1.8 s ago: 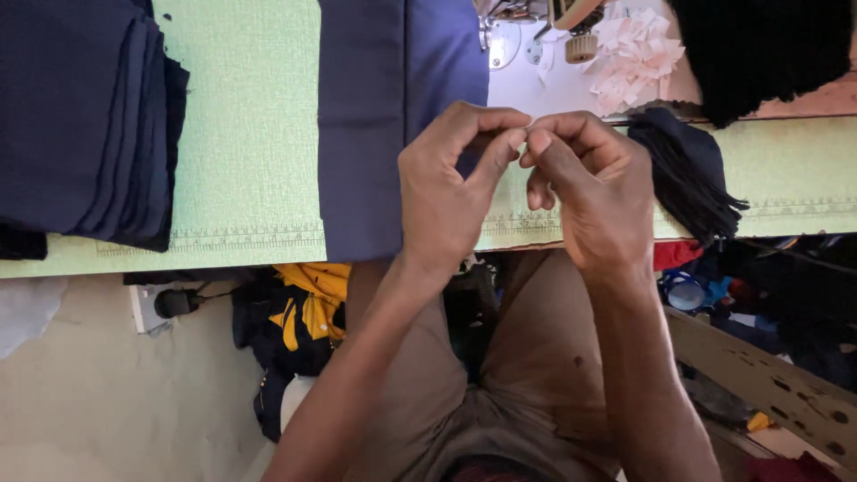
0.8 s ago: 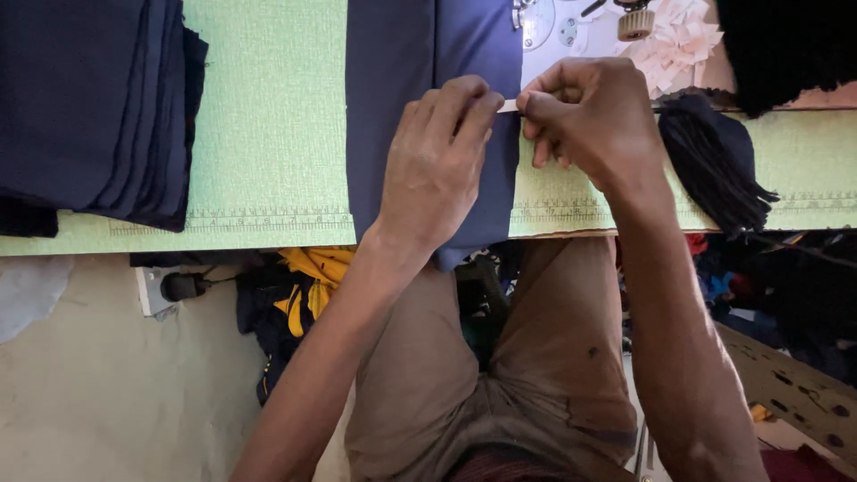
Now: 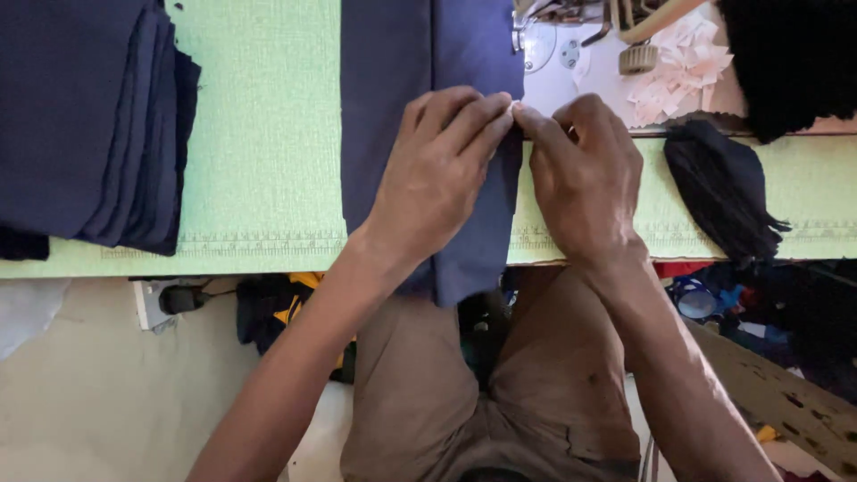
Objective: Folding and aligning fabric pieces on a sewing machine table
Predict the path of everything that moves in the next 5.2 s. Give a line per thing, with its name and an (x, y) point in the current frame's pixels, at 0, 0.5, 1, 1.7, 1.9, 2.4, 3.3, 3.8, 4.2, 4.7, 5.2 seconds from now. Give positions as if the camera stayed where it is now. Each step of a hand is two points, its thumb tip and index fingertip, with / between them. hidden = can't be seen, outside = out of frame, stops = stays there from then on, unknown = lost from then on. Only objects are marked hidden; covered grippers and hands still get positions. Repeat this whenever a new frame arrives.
long navy fabric panel: (431, 134) (441, 87) (466, 72) (455, 84) (455, 84) (455, 84) (415, 124) (428, 117) (430, 105) (426, 70) (417, 56)
small navy fabric piece: hidden hidden (739, 170) (738, 164) (721, 163) (630, 209) (503, 175) (513, 167) (507, 164) (506, 127) (506, 84)
left hand: (493, 140)/(510, 111) (492, 58)/(512, 31) (509, 134)/(508, 107) (648, 216)/(659, 205) (710, 193)/(703, 184) (609, 181)/(585, 198) (500, 137)/(518, 94) (512, 149)/(508, 140) (504, 182)/(514, 140) (508, 144)/(512, 101) (509, 105)/(514, 66)
right hand: (547, 130)/(521, 105) (520, 185)/(515, 159) (740, 186)/(763, 173) (767, 173)/(767, 183) (708, 181)/(734, 189) (635, 202)/(641, 194) (520, 201)/(517, 219) (521, 207)/(526, 200) (537, 125)/(525, 101) (548, 105)/(524, 63) (569, 107)/(544, 69)

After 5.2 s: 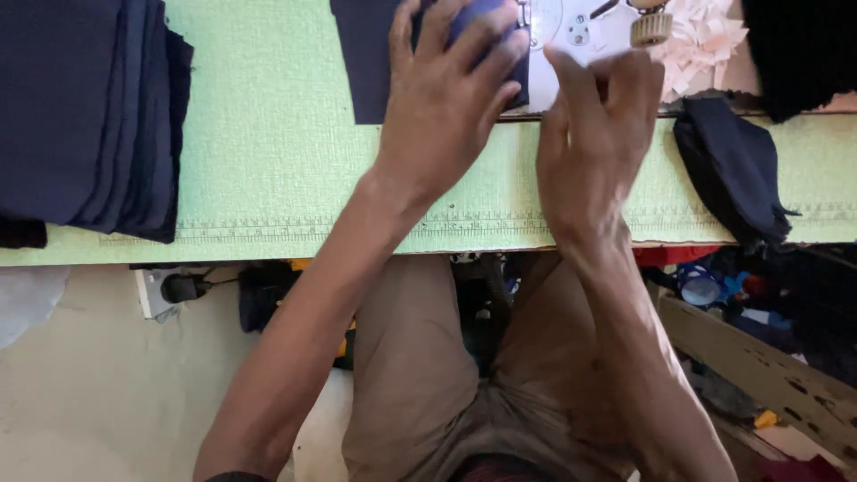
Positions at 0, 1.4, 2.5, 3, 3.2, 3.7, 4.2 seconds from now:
long navy fabric panel: (422, 33) outside (468, 9) stops
small navy fabric piece: (514, 64) outside outside stops
long navy fabric panel: hidden hidden (101, 79) (378, 129) (419, 211) (466, 199) (474, 196)
left hand: (516, 87)/(522, 45) (505, 27)/(514, 21) (95, 35)/(69, 24) (446, 172)/(464, 141) (376, 147)/(427, 135) (505, 55)/outside (544, 142)/(539, 95)
right hand: (578, 88)/(553, 48) (744, 130)/(736, 122) (582, 162)/(572, 162) (476, 165)/(478, 154) (502, 304)/(485, 301) (585, 298)/(577, 302) (735, 149)/(750, 140)

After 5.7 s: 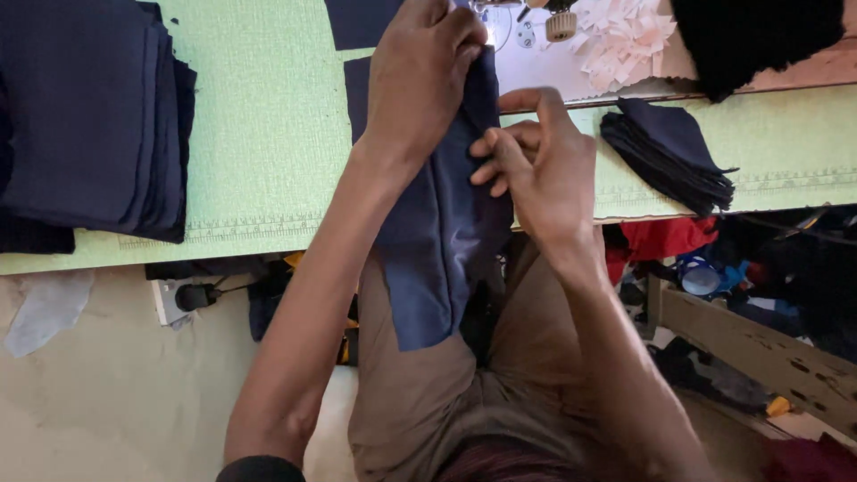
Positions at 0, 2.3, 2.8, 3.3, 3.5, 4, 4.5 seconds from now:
long navy fabric panel: (431, 187) (406, 151) (409, 148) (408, 119) (407, 107) (394, 110) (394, 110)
small navy fabric piece: (482, 87) (442, 20) (447, 18) hidden hidden hidden hidden
small white label: hidden hidden hidden hidden hidden (516, 91) (498, 83)
left hand: (472, 50)/(474, 40) (478, 88)/(479, 67) (464, 73)/(464, 64) unknown

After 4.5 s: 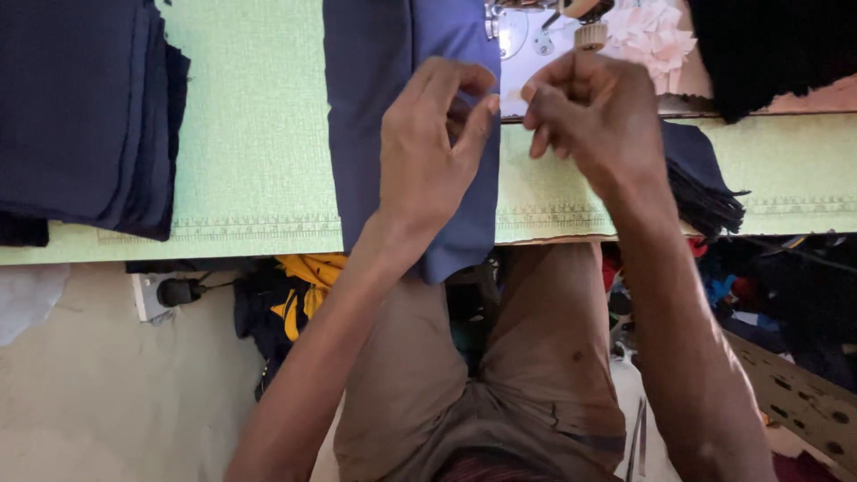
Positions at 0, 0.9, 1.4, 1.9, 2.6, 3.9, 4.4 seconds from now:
long navy fabric panel: (412, 118) (416, 128) (413, 112) (419, 106) (433, 94) (433, 94) (404, 114)
small white label: (520, 98) (503, 108) (487, 52) hidden hidden hidden hidden
small navy fabric piece: hidden hidden hidden hidden (681, 152) (479, 207) (486, 155)
left hand: (489, 96)/(489, 98) (462, 142)/(489, 110) (463, 90)/(484, 56) unknown
right hand: (526, 94)/(524, 105) (516, 111)/(519, 109) (522, 83)/(500, 53) (599, 191)/(601, 187) (698, 155)/(707, 151) (492, 215)/(497, 216) (494, 177)/(494, 196)

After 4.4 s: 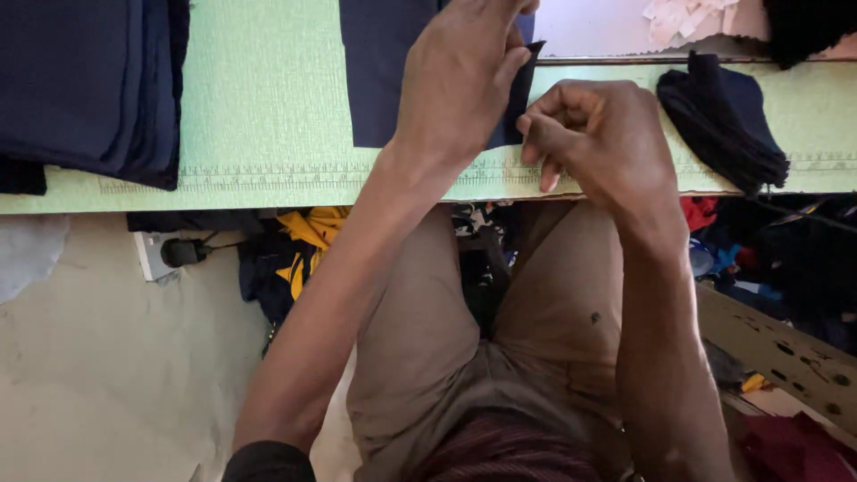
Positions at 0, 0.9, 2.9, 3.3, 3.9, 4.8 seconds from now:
long navy fabric panel: (428, 40) (438, 21) outside outside outside outside
small navy fabric piece: (517, 91) (514, 89) outside outside outside outside
long navy fabric panel: hidden hidden hidden hidden (83, 39) (411, 111)
left hand: (516, 59)/(527, 13) (513, 113)/(524, 63) outside outside (71, 10)/(59, 9) (508, 136)/(510, 131)
right hand: (523, 118)/(522, 140) (541, 75)/(540, 44) unknown

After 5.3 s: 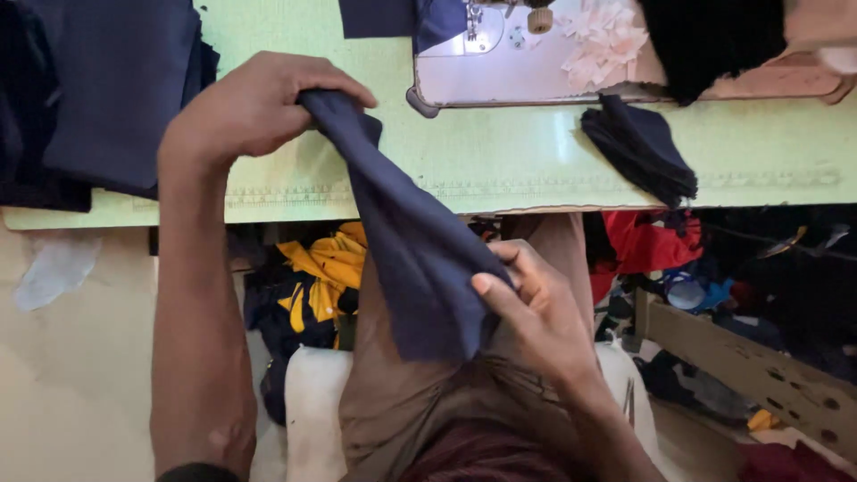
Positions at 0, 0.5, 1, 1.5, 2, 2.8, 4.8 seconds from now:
long navy fabric panel: (402, 19) (402, 19) (402, 19) (402, 19) (402, 19) (402, 19) outside
long navy fabric panel: (402, 228) (394, 176) (439, 175) (425, 145) (421, 135) (425, 143) (417, 128)
small navy fabric piece: hidden hidden hidden (630, 119) (570, 145) (465, 70) (451, 39)
left hand: (292, 112)/(370, 106) outside (439, 110)/(457, 79) (473, 137)/(457, 69) (561, 142)/(558, 140) (455, 45)/(454, 23) (473, 85)/(467, 74)
right hand: (479, 280)/(476, 258) (451, 300)/(429, 279) (477, 274)/(508, 288) (626, 126)/(640, 114) (599, 150)/(593, 139) (478, 102)/(475, 101) (694, 107)/(684, 87)

